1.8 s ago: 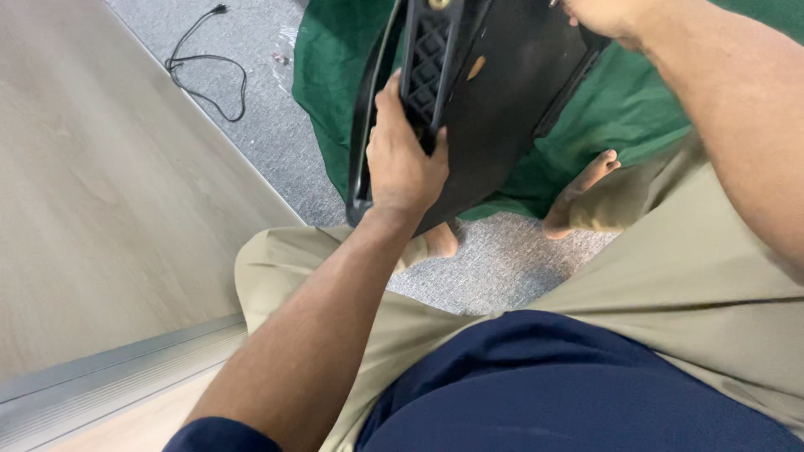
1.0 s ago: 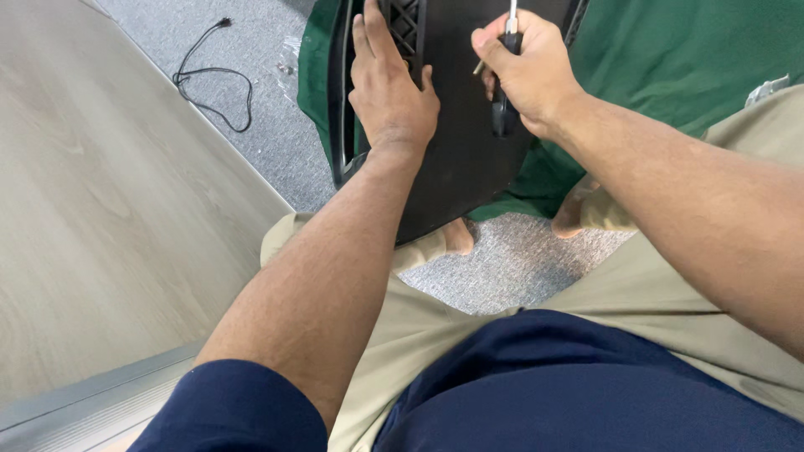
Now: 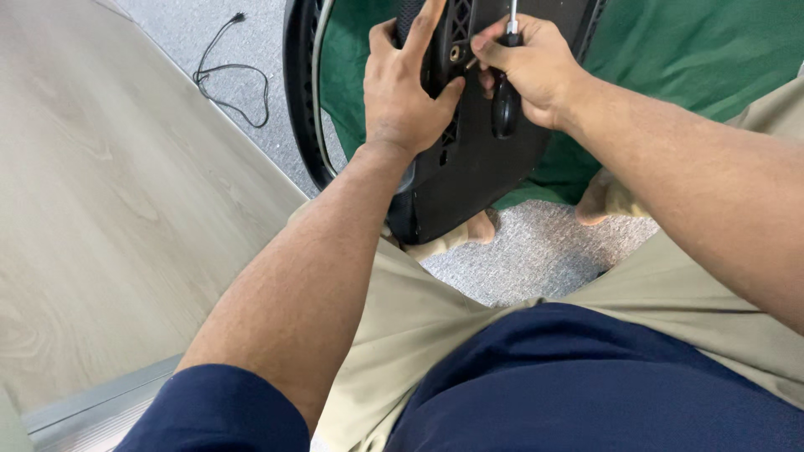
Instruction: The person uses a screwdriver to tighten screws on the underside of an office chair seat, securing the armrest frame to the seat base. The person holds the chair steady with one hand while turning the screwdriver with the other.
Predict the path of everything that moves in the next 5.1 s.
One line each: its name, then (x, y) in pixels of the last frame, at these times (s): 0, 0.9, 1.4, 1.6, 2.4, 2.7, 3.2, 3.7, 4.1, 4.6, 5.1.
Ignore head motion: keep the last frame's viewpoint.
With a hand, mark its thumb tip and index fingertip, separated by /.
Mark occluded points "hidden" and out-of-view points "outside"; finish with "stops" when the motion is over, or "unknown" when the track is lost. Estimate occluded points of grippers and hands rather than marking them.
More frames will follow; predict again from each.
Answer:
black office chair seat: (477, 119) (487, 129) (487, 136) (487, 134) (501, 157) (523, 148) (535, 137) (512, 131) (491, 123) (485, 120) (544, 149)
black loop armrest with silver trim: (352, 75) (361, 77) (363, 81) (369, 77) (431, 61) (479, 40) (544, 15) (495, 32) (432, 35) (449, 20) (465, 46)
black-handled screwdriver: (509, 63) (508, 57) (505, 65) (507, 63) (559, 48) (584, 60) (597, 60) (546, 101) (504, 135) (576, 64) (592, 33)
brass screw: (472, 63) (459, 51) (457, 53) (459, 48) (516, 48) (537, 48) (562, 36) (509, 109) (469, 155) (532, 76) (545, 56)
left hand: (453, 85)/outside (448, 81)/outside (467, 90)/outside (468, 106)/outside (517, 130)/outside (528, 123)/outside (541, 108)/outside (498, 109)/outside (466, 102)/(407, 44) (476, 85)/outside (510, 96)/(473, 56)
right hand: (473, 42)/(488, 44) (470, 38)/(474, 41) (464, 49)/(476, 49) (467, 53)/(477, 54) (520, 34)/(535, 39) (545, 55)/(552, 56) (578, 31)/(584, 43) (517, 101)/(529, 48) (476, 149)/(469, 84) (546, 70)/(545, 32) (563, 46)/outside

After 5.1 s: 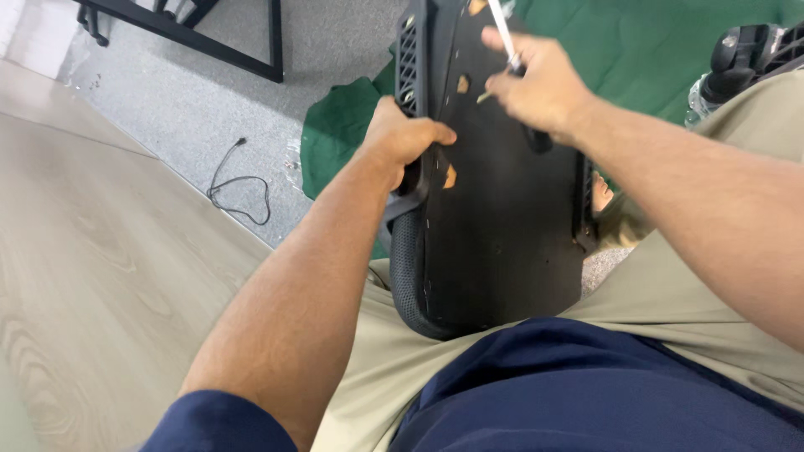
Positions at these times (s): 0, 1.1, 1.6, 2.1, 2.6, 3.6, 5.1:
black office chair seat: (496, 176) (484, 201) (485, 190) (481, 181) (490, 182) (492, 189) (484, 191)
black loop armrest with silver trim: (408, 100) (382, 129) (370, 137) (372, 119) (378, 125) (381, 124) (377, 133)
black-handled screwdriver: (519, 73) (483, 162) (474, 109) (470, 100) (479, 104) (482, 117) (480, 113)
brass screw: (484, 97) (457, 182) (452, 134) hidden hidden hidden (462, 141)
left hand: (453, 135)/(419, 107) (454, 158)/(399, 116) (451, 164)/(405, 101) (438, 179)/(415, 82) (459, 188)/(434, 78) (431, 192)/(443, 84) (440, 180)/(432, 78)
right hand: (496, 87)/(490, 39) (459, 177)/(446, 123) (460, 130)/(448, 58) (471, 118)/(442, 56) (477, 119)/(450, 70) (473, 135)/(455, 78) (468, 127)/(476, 44)

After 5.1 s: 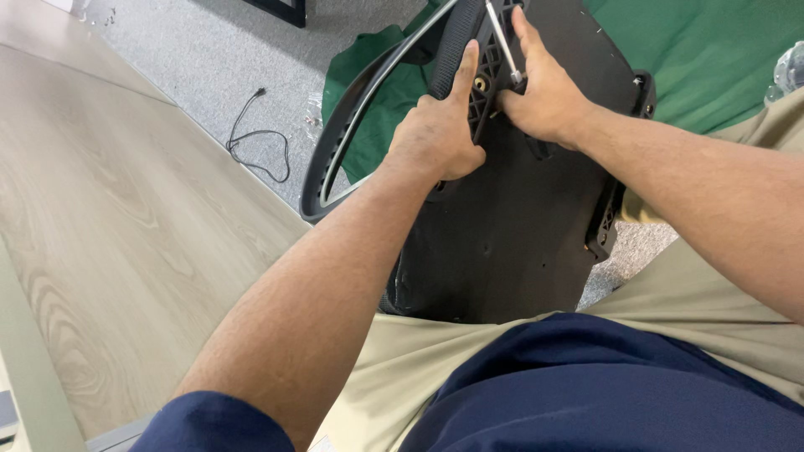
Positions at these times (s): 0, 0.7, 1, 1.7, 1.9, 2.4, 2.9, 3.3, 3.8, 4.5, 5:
black loop armrest with silver trim: (402, 100) (394, 96) (392, 94) (390, 97) (393, 97) (407, 97) (423, 83) (426, 91) (418, 110) (417, 96) (391, 71)
black-handled screwdriver: (518, 82) (537, 77) (537, 74) (532, 74) (527, 74) (528, 76) (533, 78) (533, 78) (528, 81) (534, 78) (545, 85)
brass screw: (495, 113) (488, 88) (484, 78) (477, 73) (476, 73) (483, 67) (489, 61) (493, 56) (488, 61) (497, 56) (494, 64)
left hand: (469, 155)/(468, 39) (471, 137)/(460, 28) (469, 130)/(460, 25) (464, 135)/(448, 31) (462, 135)/(447, 30) (484, 135)/(465, 34) (500, 133)/(449, 91) (471, 176)/(414, 131) (338, 172)/(333, 200) (387, 155)/(373, 191) (408, 149)/(370, 181)
right hand: (503, 97)/outside (499, 87)/(507, 76) (496, 74)/(502, 68) (485, 74)/(497, 67) (482, 80)/(492, 74) (479, 61)/(497, 77) (494, 53)/(505, 68) (501, 50)/(517, 61) (497, 57)/(506, 69) (504, 56)/(512, 67) (516, 63)/(525, 74)

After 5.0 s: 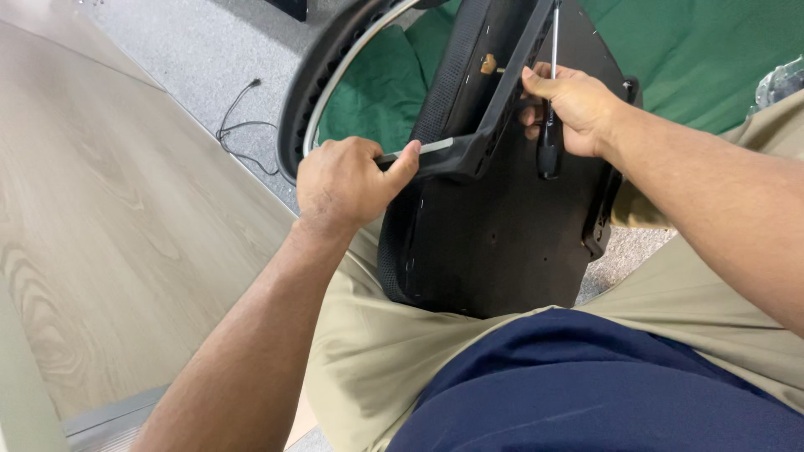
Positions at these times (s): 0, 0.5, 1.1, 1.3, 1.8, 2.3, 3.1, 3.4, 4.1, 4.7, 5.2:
black office chair seat: (509, 169) (509, 168) (508, 164) (507, 161) (505, 158) (509, 159) (517, 162) (520, 163) (525, 166) (525, 152) (532, 154)
black loop armrest with silver trim: (402, 69) (391, 70) (385, 75) (384, 72) (387, 78) (398, 84) (385, 90) (381, 85) (386, 85) (388, 84) (401, 78)
black-handled screwdriver: (551, 94) (552, 79) (551, 77) (551, 69) (551, 67) (555, 66) (548, 77) (549, 74) (514, 51) (561, 61) (576, 56)
brass screw: (502, 70) (498, 47) hidden hidden hidden hidden hidden (495, 47) (486, 43) (484, 52) (488, 59)
left hand: (416, 148)/(375, 178) (406, 136)/(368, 172) (394, 128)/(366, 159) (394, 127)/(370, 160) (396, 129)/(373, 168) (392, 130)/(404, 121) (514, 99)/(442, 24) (481, 107)/(460, 4) (479, 102)/(453, 8) (469, 106)/(485, 20) (480, 114)/(487, 30)
right hand: (524, 71)/(532, 82) (520, 45)/(524, 61) (517, 41)/(521, 54) (514, 27)/(527, 41) (516, 28)/(524, 42) (514, 29)/(522, 38) (504, 40)/(511, 55) (503, 51)/(521, 58) (493, 47)/(500, 50) (544, 60)/(535, 45) (562, 84)/(581, 51)

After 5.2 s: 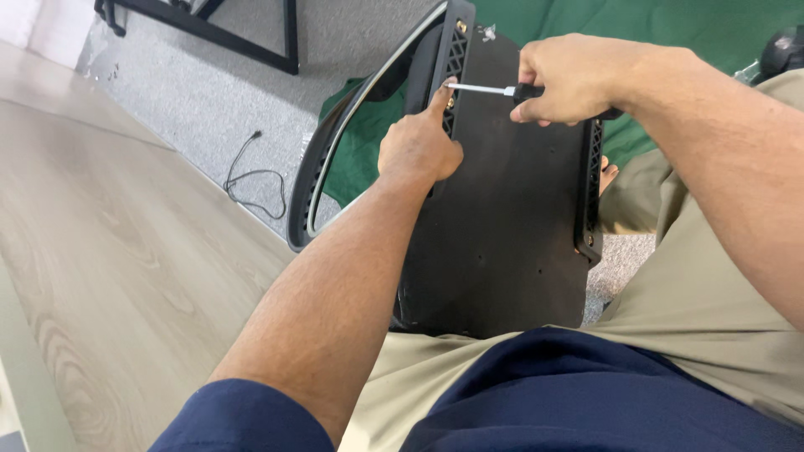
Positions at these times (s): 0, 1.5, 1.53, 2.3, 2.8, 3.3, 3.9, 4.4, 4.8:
black loop armrest with silver trim: (374, 126) (389, 123) (389, 122) (396, 124) (407, 117) (393, 121) (401, 120) (404, 123) (419, 128)
black-handled screwdriver: (528, 93) (528, 100) (532, 96) (577, 135) (574, 141) (575, 147) (581, 149) (610, 80) (532, 92)
brass screw: (451, 102) hidden hidden (479, 106) (500, 115) (477, 113) (485, 116) (490, 113) hidden
left hand: (450, 150)/(447, 76) (468, 158)/(461, 91) (468, 158)/(461, 91) (474, 158)/(456, 76) (481, 164)/(481, 81) (459, 167)/(461, 81) (467, 158)/(473, 85) (487, 167)/(469, 89) (500, 178)/(478, 106)
right hand: (518, 120)/(533, 88) (524, 105)/(544, 98) (531, 116)/(553, 101) (545, 128)/(575, 152) (550, 155)/(576, 144) (535, 141)/(561, 166) (531, 124)/(526, 166) (563, 68)/(589, 86) (487, 86)/(503, 105)

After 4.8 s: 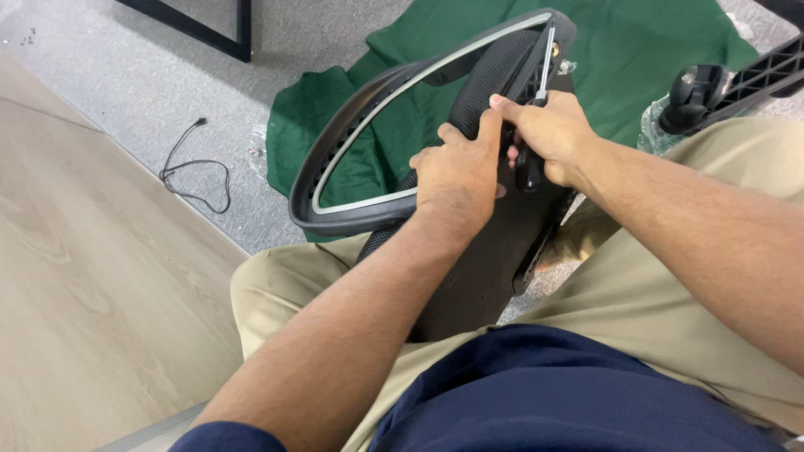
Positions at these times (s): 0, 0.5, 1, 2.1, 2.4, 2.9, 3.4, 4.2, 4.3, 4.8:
black office chair seat: (487, 201) (472, 199) (476, 196) (484, 188) (485, 187) (487, 185) (487, 185) (497, 192) stops
black loop armrest with silver trim: (421, 132) (429, 129) (423, 127) (404, 125) (406, 124) (410, 122) (411, 121) (422, 124) stops
black-handled screwdriver: (538, 110) (550, 107) (549, 106) (611, 131) (610, 131) (614, 129) (622, 137) (634, 141) (631, 141) (627, 127)
brass screw: hidden hidden hidden (511, 116) (513, 115) (517, 113) (518, 115) (529, 121) (530, 120) (530, 113)
left hand: (498, 192)/(484, 118) (321, 164)/(271, 172) (336, 172)/(327, 183) (314, 185)/(308, 189) (316, 185)/(309, 188) (321, 184)/(312, 188) (321, 184)/(313, 187) (334, 189)/(327, 195) (335, 191)/(327, 196) (342, 198)/(330, 198)
right hand: (494, 98)/(507, 119) (506, 99)/(522, 111) (510, 95)/(531, 107) (607, 152)/(639, 147) (605, 153)/(639, 151) (611, 146)/(635, 150) (610, 138)/(633, 166) (621, 142)/(644, 171) (622, 142)/(644, 170) (621, 141)/(646, 128)

